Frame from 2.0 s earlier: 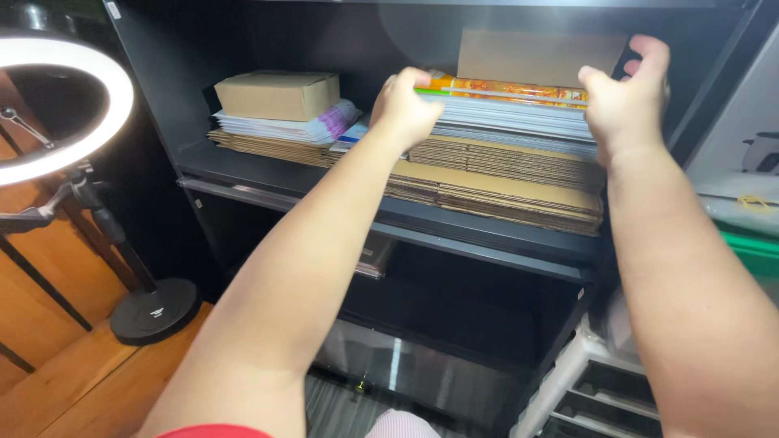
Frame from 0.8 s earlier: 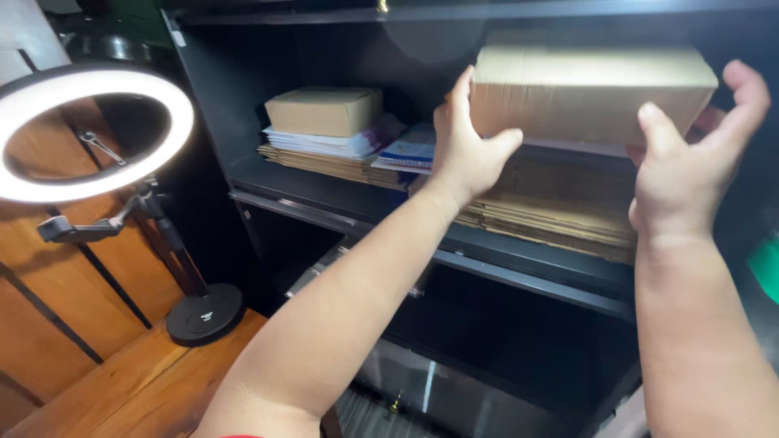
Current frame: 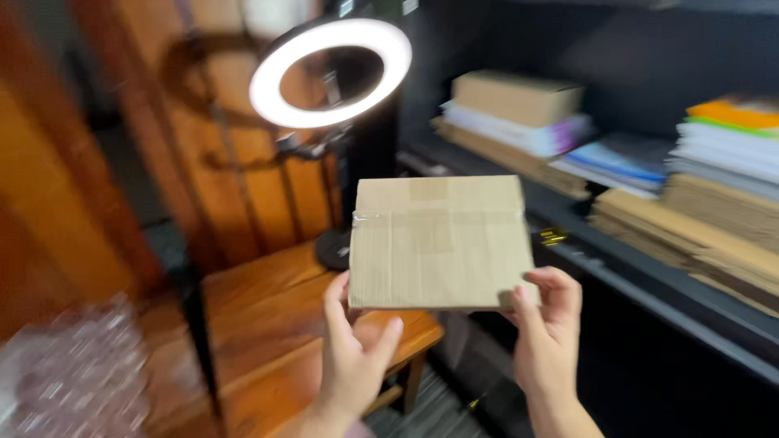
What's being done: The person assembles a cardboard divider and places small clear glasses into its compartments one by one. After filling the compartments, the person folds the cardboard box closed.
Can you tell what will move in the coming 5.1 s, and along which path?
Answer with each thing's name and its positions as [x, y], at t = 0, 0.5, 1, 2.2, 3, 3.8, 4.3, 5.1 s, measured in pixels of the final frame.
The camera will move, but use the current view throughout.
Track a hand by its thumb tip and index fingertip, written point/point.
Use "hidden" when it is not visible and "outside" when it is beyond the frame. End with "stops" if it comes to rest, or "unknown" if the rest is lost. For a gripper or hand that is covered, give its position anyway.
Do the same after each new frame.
cardboard box with dividers: [441, 242] [315, 307] [318, 309] [325, 333] [329, 330] [323, 332] [325, 333] [320, 328]
left hand: [395, 321]/[349, 274] [277, 342]/[250, 320] [272, 347]/[259, 328] [280, 417]/[275, 399] [309, 297]/[310, 267] [286, 255]/[268, 255] [262, 251]/[259, 255] [261, 261]/[255, 262]
right hand: [519, 292]/[534, 278] [364, 303]/[366, 292] [369, 317]/[372, 304] [393, 387]/[391, 366] [381, 383]/[382, 366] [390, 390]/[389, 373] [393, 389]/[392, 372] [380, 372]/[380, 359]

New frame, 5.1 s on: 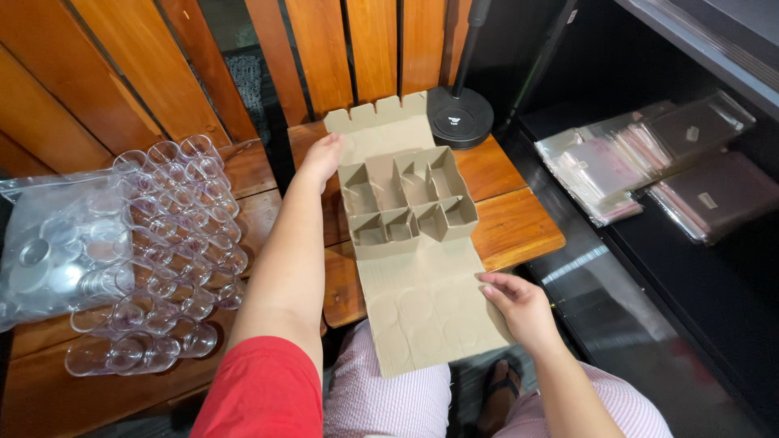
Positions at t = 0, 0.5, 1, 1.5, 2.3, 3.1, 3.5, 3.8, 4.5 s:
cardboard box with dividers: [409, 224] [403, 211] [414, 211] [409, 201] [412, 207] [418, 218] stops
small clear glass: [229, 292] [229, 292] [229, 292] [229, 292] [229, 292] [229, 292] [227, 289] [223, 291] [281, 250]
left hand: [343, 137]/[335, 136] [320, 135]/[317, 137] [382, 218]/[361, 198] [396, 244]/[357, 216] [362, 278]/[323, 251] [218, 336]/[186, 310] [240, 320]/[214, 282] [261, 332]/[206, 311] [302, 307]/[258, 260]
right hand: [482, 288]/[481, 273] [480, 265]/[481, 252] [487, 281]/[487, 262] [485, 274]/[483, 256] [516, 267]/[516, 260] [272, 302]/[274, 264] [245, 307]/[247, 266] [234, 317]/[240, 272] [282, 271]/[293, 234]

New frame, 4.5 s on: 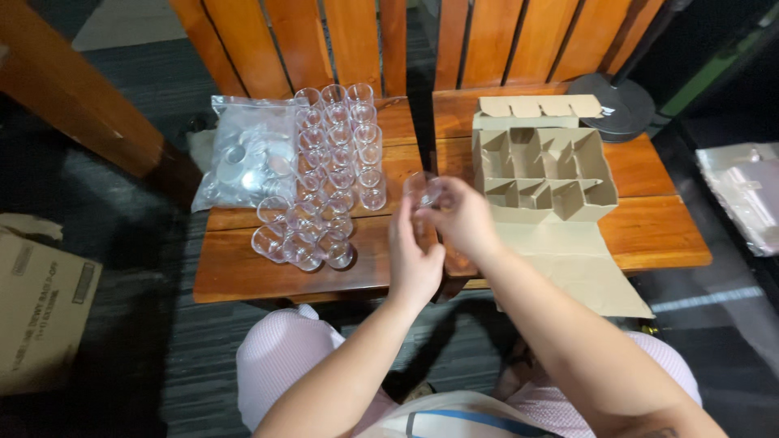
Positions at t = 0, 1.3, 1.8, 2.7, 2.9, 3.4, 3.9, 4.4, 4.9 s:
cardboard box with dividers: [545, 197] [545, 197] [545, 197] [584, 204] [600, 212] [614, 218] stops
small clear glass: [424, 195] [497, 140] [497, 144] [534, 158] [556, 161] [560, 157] [570, 156] stops
small clear glass: [371, 189] [371, 189] [371, 189] [371, 189] [371, 189] [371, 189] [371, 189] [375, 194] [407, 183]
left hand: [432, 247]/[404, 198] [503, 177]/[482, 136] [507, 170]/[479, 136] [542, 182]/[522, 144] [562, 183]/[542, 145] [545, 184]/[527, 155] [406, 225]/[386, 212] [396, 225]/[360, 201] [425, 212]/[389, 183]
right hand: [417, 214]/[432, 184] [500, 158]/[507, 136] [497, 162]/[509, 138] [546, 165]/[552, 141] [566, 170]/[575, 145] [570, 165]/[581, 143] [413, 195]/[414, 175] [382, 211]/[386, 189] [401, 194]/[410, 170]

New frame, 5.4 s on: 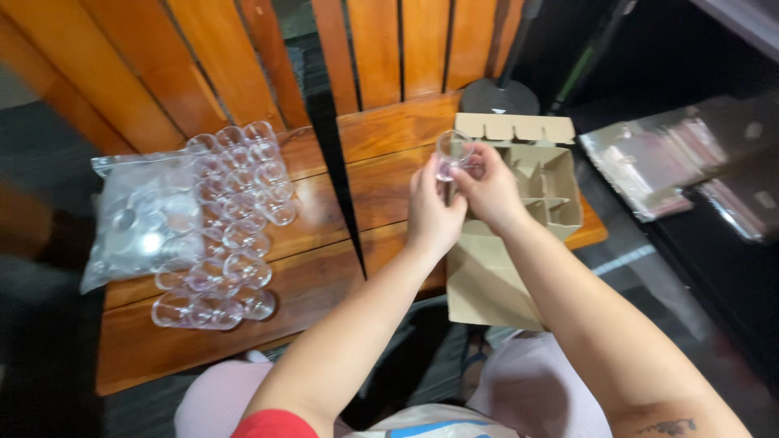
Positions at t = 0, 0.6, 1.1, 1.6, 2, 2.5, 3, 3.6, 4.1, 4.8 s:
small clear glass: [453, 156] [531, 146] [522, 155] [506, 156] [493, 163] stops
left hand: [460, 197]/[436, 156] [522, 180]/[509, 145] [497, 179]/[492, 151] [484, 183]/[484, 148] [486, 183]/[480, 153] [486, 185]/[487, 159] [486, 184]/[487, 159] [486, 185]/[486, 157] [477, 181]/[468, 150] [314, 222]/[289, 217]
right hand: [452, 171]/[465, 146] [517, 168]/[547, 137] [514, 174]/[534, 141] [509, 171]/[501, 144] [495, 179]/[486, 152] [494, 168]/[494, 153] [503, 170]/[504, 149] [499, 177]/[505, 151] [502, 168]/[507, 147] [321, 205]/[319, 193]

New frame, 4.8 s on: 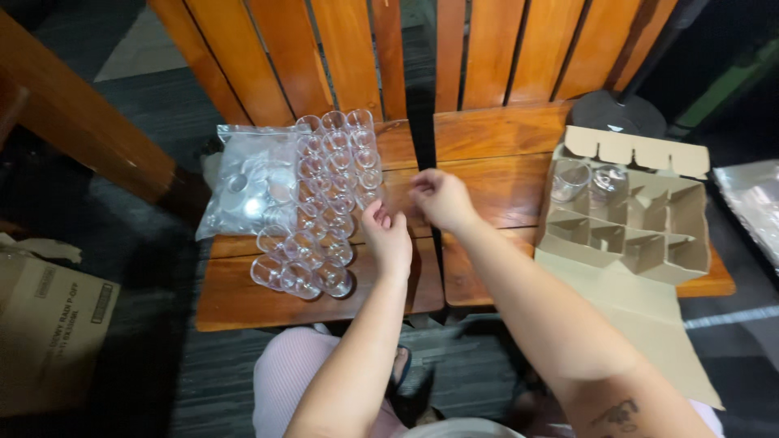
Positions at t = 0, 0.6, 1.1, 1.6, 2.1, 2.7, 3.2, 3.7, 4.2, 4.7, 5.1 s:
small clear glass: [369, 190] [372, 192] [419, 176] [622, 154] [685, 176] [651, 188] [645, 191] [642, 187] [647, 191] [653, 194] [653, 194]
left hand: [401, 212]/[379, 203] [390, 225]/[363, 202] [437, 208]/[409, 175] [603, 202]/[600, 152] [650, 214]/[656, 173] [631, 215]/[635, 180] [628, 214]/[631, 186] [626, 211]/[630, 183] [516, 200]/[508, 167] [361, 211]/[345, 196] [328, 217]/[326, 212]
right hand: [410, 196]/[410, 184] [376, 209]/[383, 179] [420, 188]/[431, 162] [606, 164]/[649, 121] [660, 192]/[704, 157] [634, 203]/[660, 168] [629, 201]/[661, 185] [628, 199]/[657, 179] [592, 169]/[621, 143] [392, 229]/[391, 207] [350, 228]/[345, 209]

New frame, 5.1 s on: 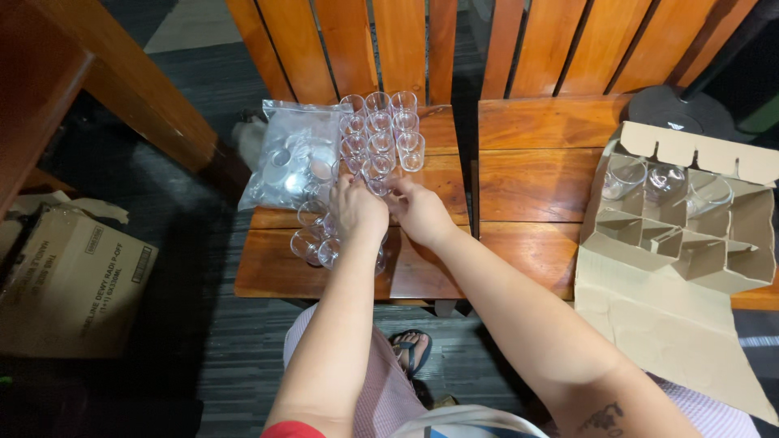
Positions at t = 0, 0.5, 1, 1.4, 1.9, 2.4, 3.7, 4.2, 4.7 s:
small clear glass: [385, 195] [408, 194] [506, 201] [674, 185] outside [763, 200] [749, 195] [742, 196] [743, 197]
left hand: [365, 194]/[364, 189] [401, 193]/[393, 184] [507, 181]/[498, 171] [687, 172]/[659, 161] [711, 217]/[714, 202] [711, 196]/[709, 201] [698, 202]/[700, 199] [701, 193]/[699, 197] [701, 190]/[697, 196]
right hand: [386, 207]/[383, 187] [417, 205]/[418, 199] [511, 199]/[512, 191] [678, 189]/[710, 170] outside [760, 218]/[768, 181] [746, 218]/[762, 177] [733, 219]/[754, 186] [729, 215]/[757, 202]

